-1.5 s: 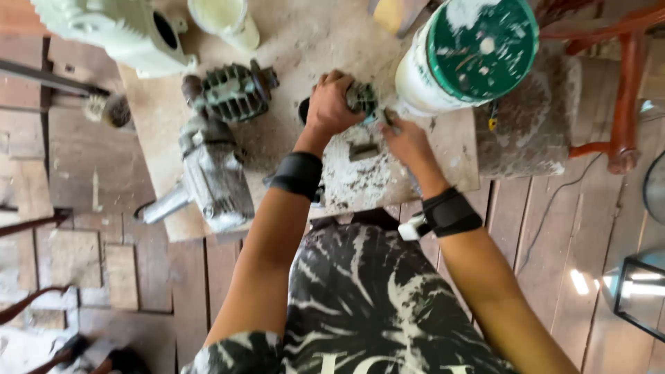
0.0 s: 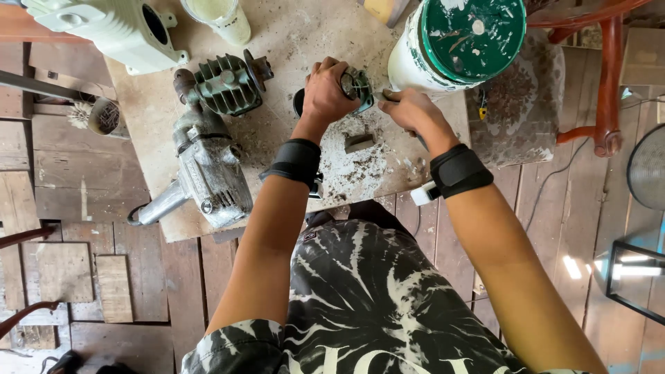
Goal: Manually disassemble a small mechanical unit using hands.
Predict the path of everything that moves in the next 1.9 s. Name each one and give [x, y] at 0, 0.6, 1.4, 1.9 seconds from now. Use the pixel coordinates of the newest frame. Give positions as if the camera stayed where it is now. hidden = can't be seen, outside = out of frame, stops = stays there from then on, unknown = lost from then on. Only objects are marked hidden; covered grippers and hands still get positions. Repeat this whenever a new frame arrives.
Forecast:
slim metal hand tool: [405, 116] [407, 123] [400, 136] [396, 132]

